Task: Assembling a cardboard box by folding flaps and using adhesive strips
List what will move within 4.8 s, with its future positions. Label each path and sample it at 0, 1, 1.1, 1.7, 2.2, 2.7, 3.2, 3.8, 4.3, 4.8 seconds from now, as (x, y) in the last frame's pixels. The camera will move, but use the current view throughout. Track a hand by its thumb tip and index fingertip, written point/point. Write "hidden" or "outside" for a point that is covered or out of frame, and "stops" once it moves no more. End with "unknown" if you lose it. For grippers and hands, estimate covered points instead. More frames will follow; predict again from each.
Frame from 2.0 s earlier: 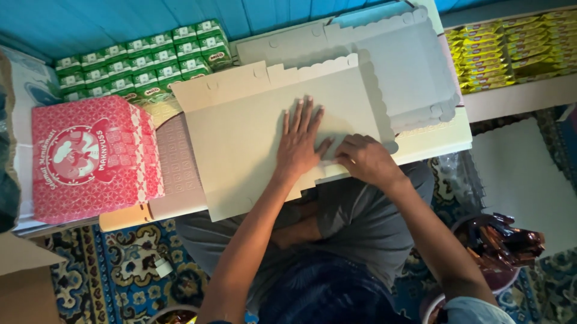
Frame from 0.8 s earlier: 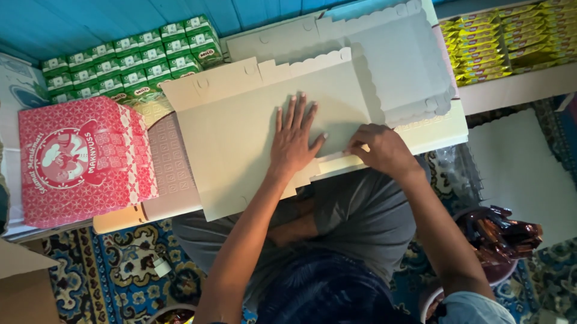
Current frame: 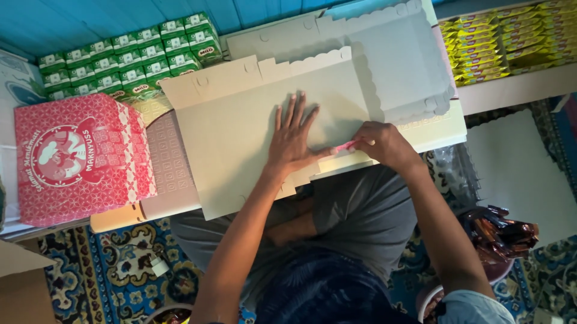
left hand: (336, 154)/(319, 107) (332, 147)/(318, 108) (332, 147)/(318, 108) (368, 138)/(366, 137) (368, 136)/(366, 133) (357, 139)/(356, 138) (312, 173)/(315, 155) (305, 185)/(292, 162) (307, 188)/(290, 162) (304, 174)/(305, 164)
right hand: (352, 147)/(354, 143) (367, 138)/(386, 122) (366, 134)/(382, 121) (375, 145)/(377, 127) (374, 144)/(377, 127) (371, 144)/(376, 126) (369, 143)/(376, 126) (317, 174)/(310, 158) (316, 173)/(312, 163) (317, 166)/(316, 157)

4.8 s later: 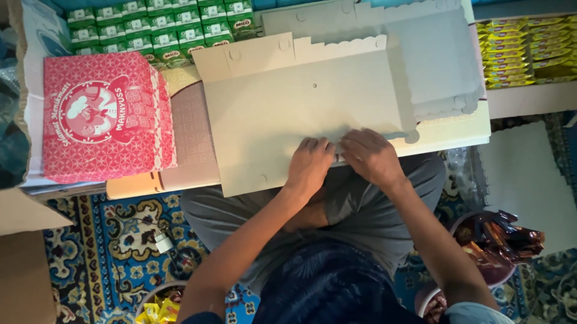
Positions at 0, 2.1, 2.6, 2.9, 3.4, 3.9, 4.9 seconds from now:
left hand: (325, 159)/(328, 149) (315, 143)/(314, 136) (313, 146)/(312, 137) (314, 146)/(313, 138) (312, 137)/(308, 123) (312, 109)/(295, 80) (312, 109)/(294, 79)

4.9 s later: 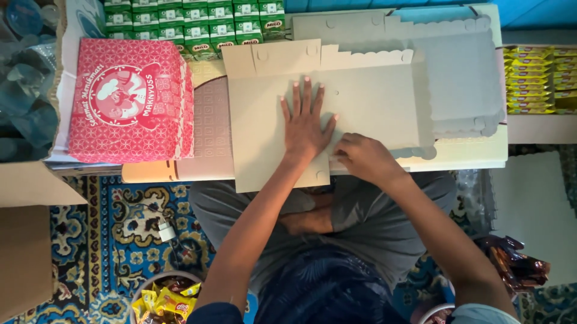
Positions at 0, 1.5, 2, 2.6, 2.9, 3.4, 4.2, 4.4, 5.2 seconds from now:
left hand: (336, 118)/(321, 87) (337, 118)/(322, 87) (336, 117)/(322, 86) (336, 118)/(321, 86) (335, 118)/(322, 86) (336, 117)/(321, 86) (354, 171)/(353, 149) (350, 160)/(349, 152) (346, 154)/(345, 146)
right hand: (338, 160)/(339, 153) (338, 159)/(338, 153) (333, 158)/(333, 154) (350, 156)/(350, 149) (347, 156)/(347, 149) (344, 154)/(343, 143) (420, 185)/(423, 186) (395, 170)/(397, 160) (380, 156)/(383, 154)

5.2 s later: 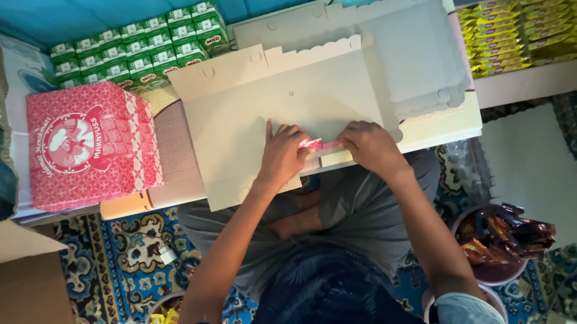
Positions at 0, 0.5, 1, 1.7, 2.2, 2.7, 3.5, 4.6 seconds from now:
flat cardboard box blank with pink printed underside: (285, 121) (281, 120) (284, 121) (276, 121) stops
left hand: (309, 151)/(307, 144) (308, 154)/(307, 140) (275, 204)/(263, 186) (257, 197)/(249, 177) (252, 194)/(246, 178) (248, 188)/(247, 175) (236, 169)/(230, 153) (235, 178)/(232, 174)
right hand: (342, 147)/(344, 144) (342, 145)/(340, 140) (329, 168)/(329, 146) (294, 168)/(280, 159) (291, 169)/(279, 159) (287, 169)/(277, 155) (284, 160)/(283, 150) (285, 170)/(280, 156)

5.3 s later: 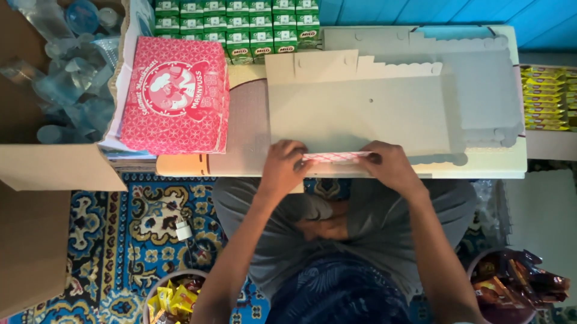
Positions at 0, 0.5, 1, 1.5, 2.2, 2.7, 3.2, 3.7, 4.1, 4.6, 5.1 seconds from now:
flat cardboard box blank with pink printed underside: (359, 120) (394, 115) stops
left hand: (316, 162)/(303, 161) (352, 159)/(343, 141) (345, 144)/(338, 115) (344, 144)/(337, 116) (344, 144)/(337, 115) (342, 145)/(336, 116) (340, 147)/(337, 116) (344, 175)/(356, 152) (347, 169)/(355, 157) (345, 158)/(349, 154) (351, 161)/(354, 159)
right hand: (358, 162)/(363, 155) (397, 158)/(397, 148) (383, 170)/(379, 156) (382, 157)/(379, 154) (369, 152)/(367, 154) (356, 155)/(355, 156) (344, 160)/(344, 151) (387, 178)/(390, 148) (398, 167)/(389, 154) (390, 156)/(389, 151) (380, 153)/(379, 152)

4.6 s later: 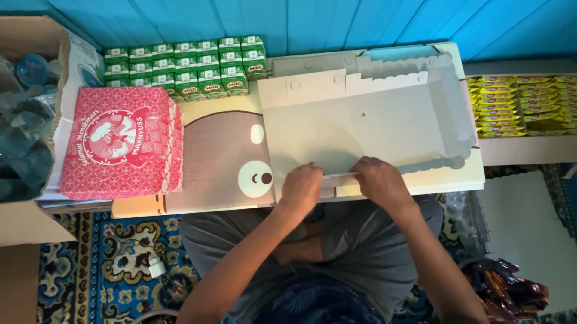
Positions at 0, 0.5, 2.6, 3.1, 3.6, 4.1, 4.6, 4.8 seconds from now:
flat cardboard box blank with pink printed underside: (354, 134) (356, 134) (350, 123) (351, 122) (352, 123) (352, 124) (350, 126) (350, 129)
left hand: (311, 183)/(315, 179) (317, 186)/(320, 183) (310, 167)/(307, 139) (311, 166)/(308, 138) (311, 172)/(307, 140) (301, 182)/(304, 145) stops

